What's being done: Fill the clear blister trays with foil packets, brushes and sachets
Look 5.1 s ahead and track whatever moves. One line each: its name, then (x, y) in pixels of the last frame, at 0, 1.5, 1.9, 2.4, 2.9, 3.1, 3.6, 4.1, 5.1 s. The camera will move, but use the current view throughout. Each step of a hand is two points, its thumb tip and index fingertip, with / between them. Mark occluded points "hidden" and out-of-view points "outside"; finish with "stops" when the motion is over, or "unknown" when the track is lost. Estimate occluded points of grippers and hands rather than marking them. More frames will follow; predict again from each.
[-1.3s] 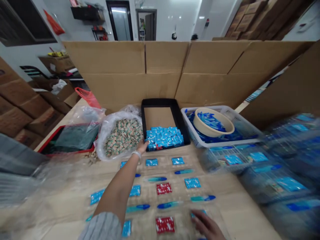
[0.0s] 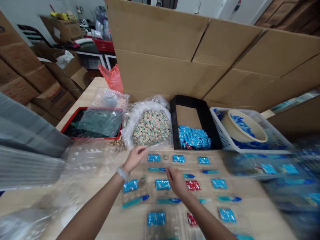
left hand: (147, 150)/(148, 147) (142, 144)/(145, 143) (143, 144)/(145, 143) (144, 141)/(146, 140) (144, 145)/(147, 141) (144, 147)/(147, 141) (144, 146)/(145, 146) (145, 146)/(148, 146) (146, 145)/(148, 145)
right hand: (168, 171)/(165, 170) (148, 145)/(145, 144) (147, 143)/(147, 144) (148, 140)/(149, 142) (148, 145)/(147, 142) (148, 145)/(145, 144) (150, 147)/(148, 147) stops

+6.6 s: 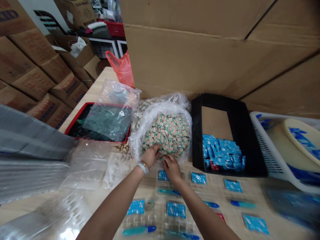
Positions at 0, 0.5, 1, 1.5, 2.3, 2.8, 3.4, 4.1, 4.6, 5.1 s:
small beige and green sachet: hidden hidden hidden hidden (158, 155) (160, 158) (159, 161) hidden hidden hidden
left hand: (158, 153)/(162, 149) (158, 153)/(161, 148) (159, 152)/(162, 149) (158, 156)/(162, 153) (158, 155)/(157, 154) (157, 156)/(160, 154) (156, 158)/(160, 156) (157, 159)/(162, 155) (158, 156)/(161, 154) (159, 159)/(163, 156)
right hand: (165, 161)/(161, 157) (166, 160)/(161, 156) (167, 161)/(162, 156) (167, 161)/(162, 157) (164, 161)/(158, 159) (162, 160)/(159, 157) (162, 163)/(158, 160) (161, 166)/(156, 162) (168, 164)/(163, 160) (166, 162)/(162, 159)

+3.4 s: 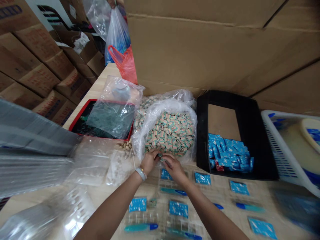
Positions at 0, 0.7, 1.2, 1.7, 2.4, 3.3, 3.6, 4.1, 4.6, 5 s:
small beige and green sachet: (162, 160) hidden hidden hidden (198, 184) outside outside (204, 219) (204, 215) hidden
small beige and green sachet: hidden hidden hidden hidden (149, 173) outside hidden hidden hidden outside
left hand: (159, 157)/(163, 154) (160, 158)/(164, 154) (161, 155)/(164, 152) (162, 158)/(166, 155) (153, 177)/(154, 175) outside outside outside outside/(205, 224) outside/(204, 210)
right hand: (165, 162)/(160, 159) (164, 165)/(159, 160) (171, 163)/(166, 159) (169, 161)/(165, 158) (197, 184)/(196, 181) outside outside (209, 228)/(201, 222) (211, 224)/(205, 221) (208, 221)/(200, 212)

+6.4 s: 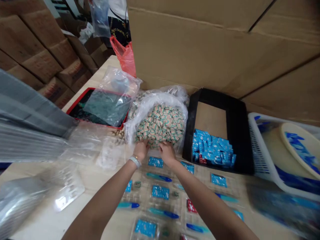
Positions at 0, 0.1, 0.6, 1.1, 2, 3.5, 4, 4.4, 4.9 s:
left hand: (148, 145)/(149, 142) (149, 147)/(151, 142) (148, 147)/(149, 145) (151, 148)/(149, 145) (148, 145)/(150, 144) (158, 144)/(156, 142) (153, 143)/(153, 142) (152, 149)/(155, 144) (153, 148)/(156, 145)

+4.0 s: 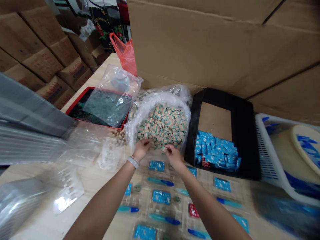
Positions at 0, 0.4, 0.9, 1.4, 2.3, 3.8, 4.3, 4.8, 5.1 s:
small beige and green sachet: (165, 149) hidden hidden hidden hidden (254, 207) (240, 186) stops
left hand: (154, 145)/(154, 144) (153, 151)/(156, 146) (154, 151)/(157, 147) (153, 153)/(157, 149) (156, 153)/(159, 150) (215, 180)/(214, 177) (215, 179)/(215, 174) (211, 177)/(213, 171) (211, 180)/(212, 174)
right hand: (164, 150)/(162, 148) (163, 150)/(158, 148) (163, 153)/(160, 150) (165, 152)/(162, 151) (165, 155)/(162, 153) (265, 214)/(258, 209) (254, 194)/(246, 188) (255, 194)/(250, 189) (254, 194)/(247, 189)

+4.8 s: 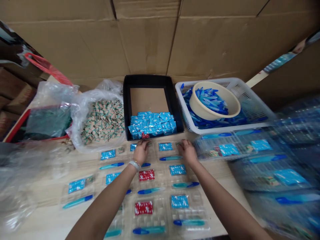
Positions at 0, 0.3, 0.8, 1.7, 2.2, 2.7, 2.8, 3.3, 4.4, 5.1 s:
left hand: (147, 146)/(149, 141) (146, 148)/(149, 144) (149, 152)/(153, 145) (93, 143)/(97, 140) (100, 146)/(101, 139) (102, 144)/(100, 142) (101, 144)/(100, 141) (99, 144)/(102, 142) (99, 137)/(102, 136) (101, 138)/(103, 136)
right hand: (181, 145)/(179, 143) (180, 145)/(178, 144) (180, 147)/(177, 142) (113, 150)/(117, 153) (106, 144)/(103, 141) (110, 143)/(104, 142) (109, 142)/(105, 141) (105, 139)/(103, 140) (101, 137)/(102, 134) (103, 138)/(99, 136)

